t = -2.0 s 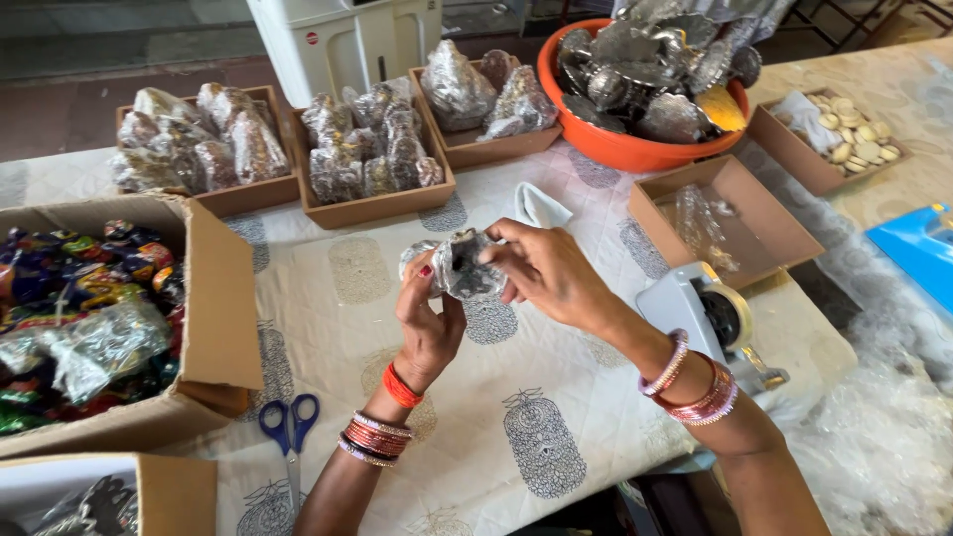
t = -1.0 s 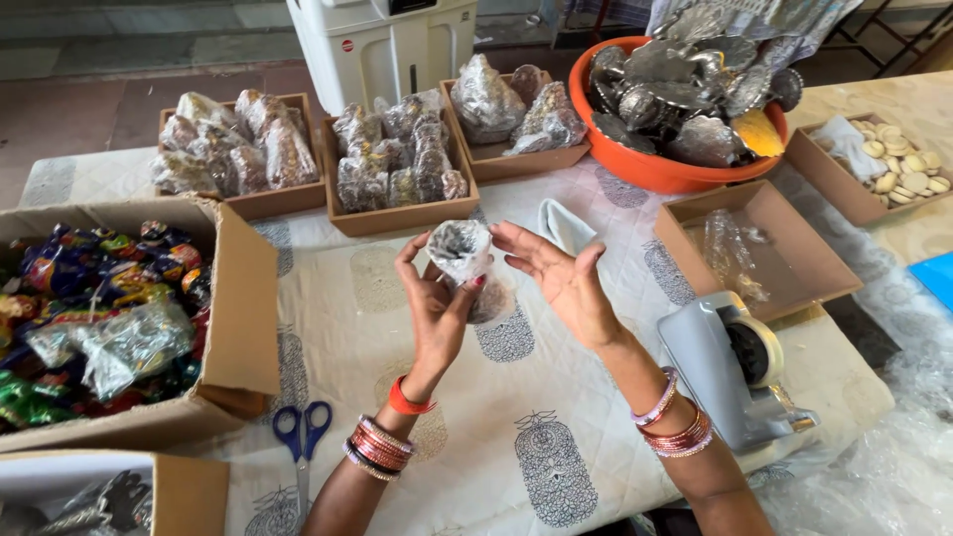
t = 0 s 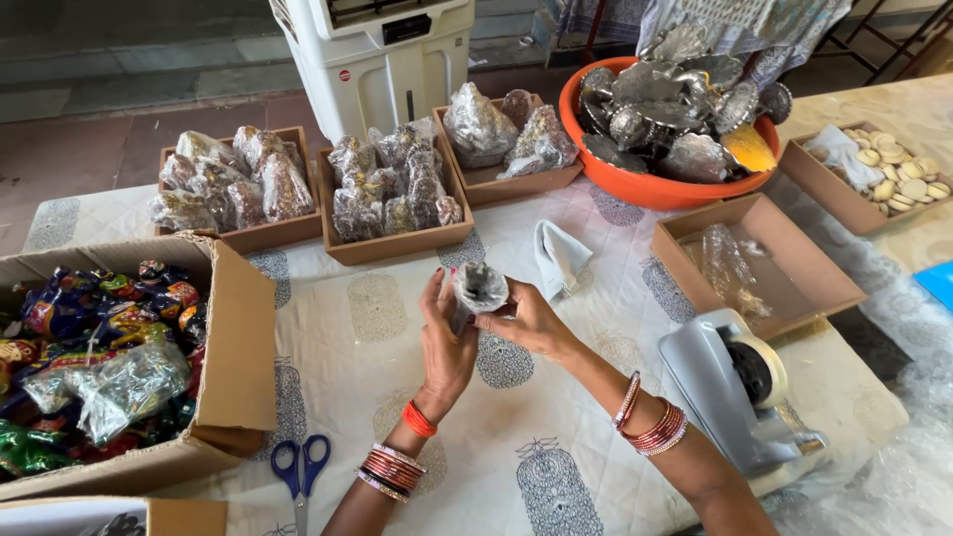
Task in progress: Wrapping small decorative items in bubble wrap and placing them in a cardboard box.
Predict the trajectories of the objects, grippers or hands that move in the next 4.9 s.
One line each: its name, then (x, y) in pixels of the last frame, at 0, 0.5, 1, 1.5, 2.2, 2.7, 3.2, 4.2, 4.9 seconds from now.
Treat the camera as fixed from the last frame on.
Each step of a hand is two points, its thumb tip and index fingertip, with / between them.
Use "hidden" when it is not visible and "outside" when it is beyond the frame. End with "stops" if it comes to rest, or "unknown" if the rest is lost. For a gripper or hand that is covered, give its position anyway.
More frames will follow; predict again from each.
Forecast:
plastic-wrapped silver ornament with hollow top: (478, 292) (505, 127) (473, 140) (477, 149) (480, 140) stops
left hand: (472, 319)/(434, 272) (475, 323)/(470, 304) (475, 323)/(473, 310) stops
right hand: (472, 320)/(469, 293) (501, 148)/(507, 135) (476, 157)/(486, 148) (485, 166)/(495, 153) (531, 175)/(518, 151) (524, 141)/(508, 131) (511, 141)/(503, 123) (541, 145)/(548, 130) (537, 158)/(546, 135)

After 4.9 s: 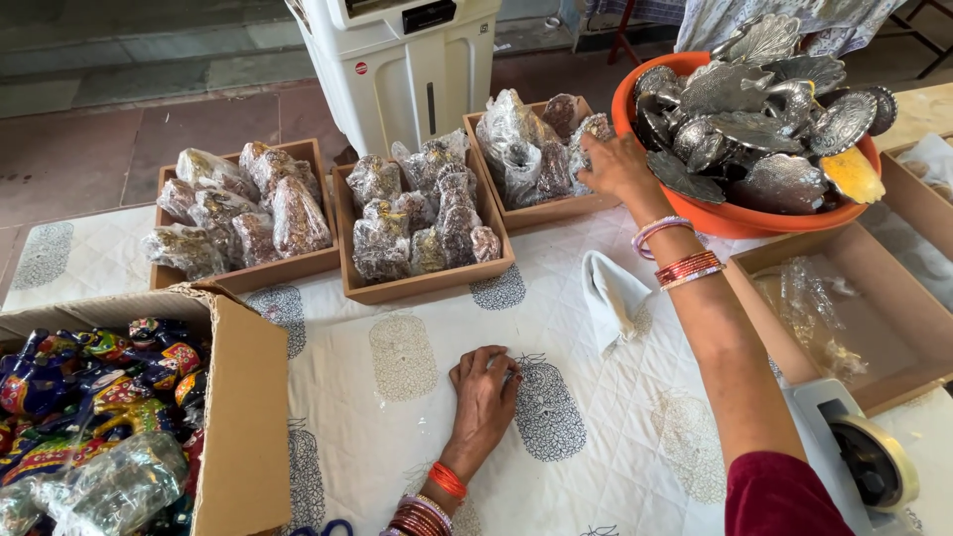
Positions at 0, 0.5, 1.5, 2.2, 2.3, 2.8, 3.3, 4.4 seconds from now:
small plastic-wrapped grey ornament: (584, 174) (551, 214) (508, 350) (508, 347) (508, 347) (505, 344) (518, 343) (524, 165)
tall plastic-wrapped brown figurine: (573, 155) (586, 142) (574, 163) (577, 162) (579, 161) (591, 138) stops
left hand: (514, 380)/(514, 368) (529, 371)/(478, 321) (530, 376)/(492, 324) (530, 372)/(493, 322) (530, 371)/(493, 323) (529, 366)/(470, 311) (530, 375)/(473, 310) (532, 373)/(506, 329)
right hand: (579, 178)/(589, 150) (548, 224)/(547, 191) (577, 171)/(569, 153) (592, 157)/(584, 149) (596, 157)/(587, 147) (591, 175)/(567, 134) (520, 351)/(496, 314) (524, 190)/(529, 146)

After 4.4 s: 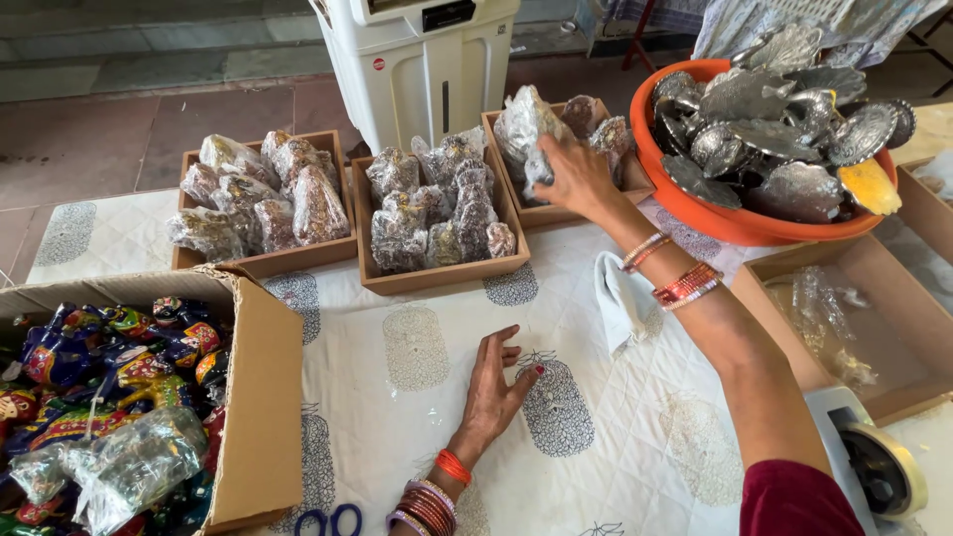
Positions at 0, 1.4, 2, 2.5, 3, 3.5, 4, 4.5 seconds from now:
small plastic-wrapped grey ornament: (541, 165) (529, 173) (540, 160) (531, 169) (545, 170) (541, 172) (525, 191) (525, 191)
left hand: (541, 371)/(517, 327) (524, 360)/(514, 329) (527, 185)/(529, 148) (519, 199)/(521, 162) (514, 184)/(528, 157) (511, 211)/(523, 158) (566, 457)/(568, 398) (556, 450)/(558, 402)
right hand: (540, 190)/(547, 147) (512, 169)/(535, 144) (583, 149)/(560, 129) (576, 158)/(563, 151) (572, 154)/(561, 150) (567, 164)/(556, 158) (557, 187)/(552, 148) (542, 177)/(560, 181)

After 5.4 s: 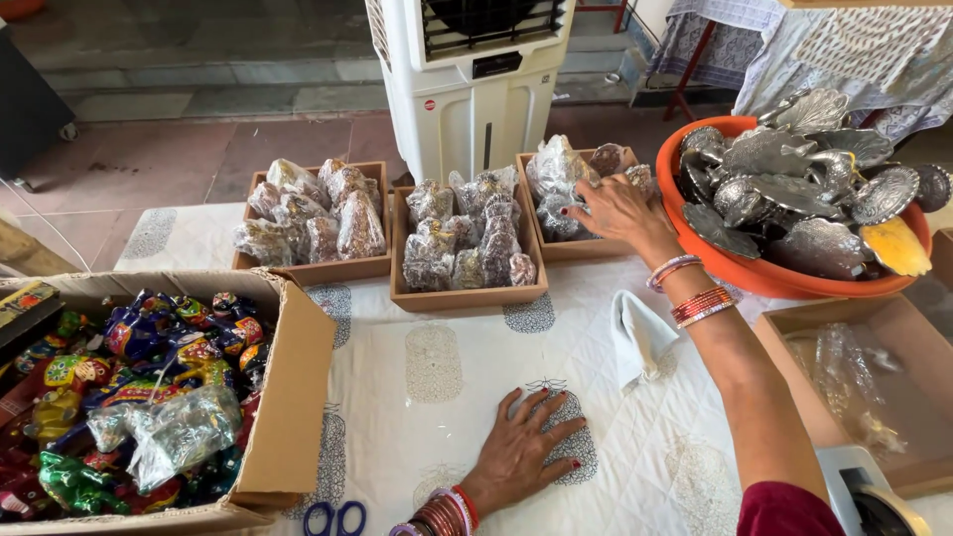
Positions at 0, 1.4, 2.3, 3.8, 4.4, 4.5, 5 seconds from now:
small figurine in loose clear wrap: (482, 192) (482, 192) (487, 186) (545, 414) (575, 448) stops
left hand: (580, 467)/(580, 424) (582, 464)/(584, 421) (585, 461)/(586, 417) (570, 450)/(547, 382) (583, 524)/(558, 406) outside/(551, 410) (572, 472)/(567, 419)
right hand: (567, 208)/(585, 199) (490, 179)/(512, 148) (482, 193)/(492, 180) (585, 416)/(570, 398) (619, 488)/(651, 418) (626, 477)/(648, 410) (619, 462)/(620, 454)

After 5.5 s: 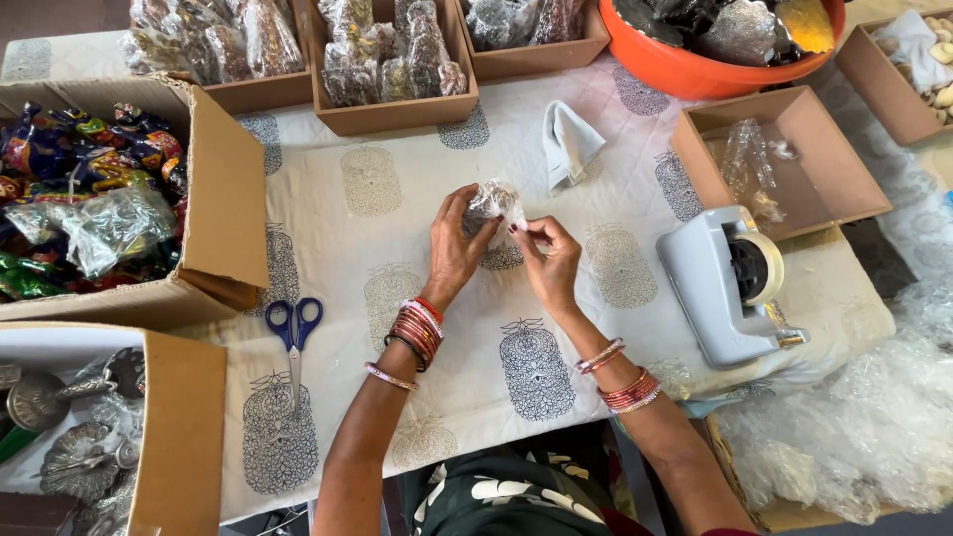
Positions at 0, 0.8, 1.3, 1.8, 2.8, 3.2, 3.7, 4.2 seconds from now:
small figurine in loose clear wrap: (491, 207) (492, 207) (492, 202) (484, 200) (472, 201) (471, 197) (473, 208) (480, 193)
left hand: (496, 222)/(476, 190) (482, 243)/(475, 182) (490, 220)/(478, 180) (470, 198)/(473, 172) (489, 210)/(469, 181) (484, 208)/(465, 164) (481, 221)/(460, 167) (487, 202)/(469, 174)
right hand: (517, 232)/(520, 232) (501, 263)/(496, 219) (469, 289)/(485, 229) (508, 232)/(498, 214) (475, 195)/(466, 174) (475, 193)/(468, 179) (637, 210)/(626, 183) (795, 334)/(782, 311)

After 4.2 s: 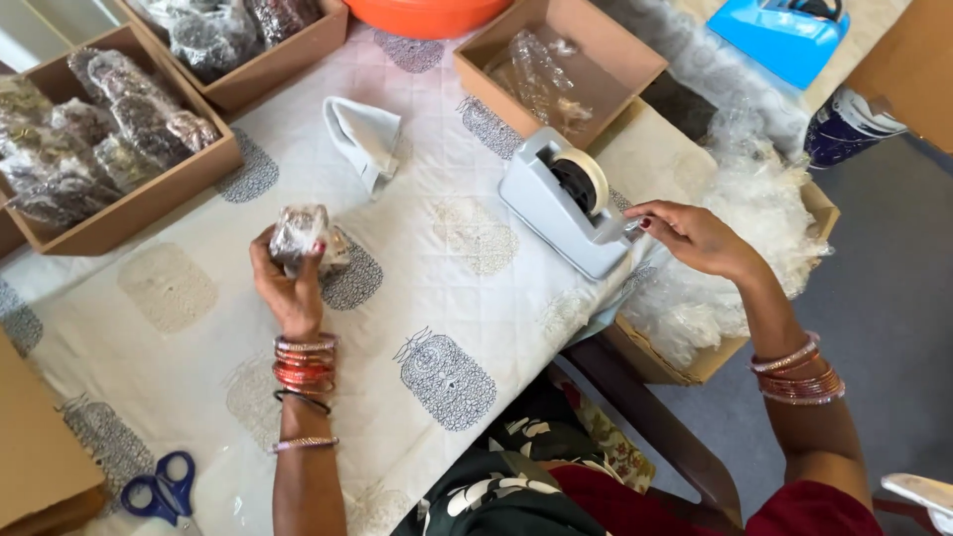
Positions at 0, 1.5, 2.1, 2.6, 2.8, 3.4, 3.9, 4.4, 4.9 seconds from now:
left hand: (318, 245)/(281, 226) (321, 249)/(283, 232) (318, 252)/(278, 233) (323, 257)/(289, 233) (328, 256)/(294, 232) (319, 254)/(292, 231) (321, 256)/(295, 231) stops
right hand: (645, 226)/(628, 210) (641, 258)/(635, 251) (638, 280)/(635, 270) (411, 279)/(402, 273) (346, 269)/(332, 262) (322, 261)/(309, 250) (313, 259)/(307, 224) (305, 254)/(306, 219) (307, 243)/(323, 178)

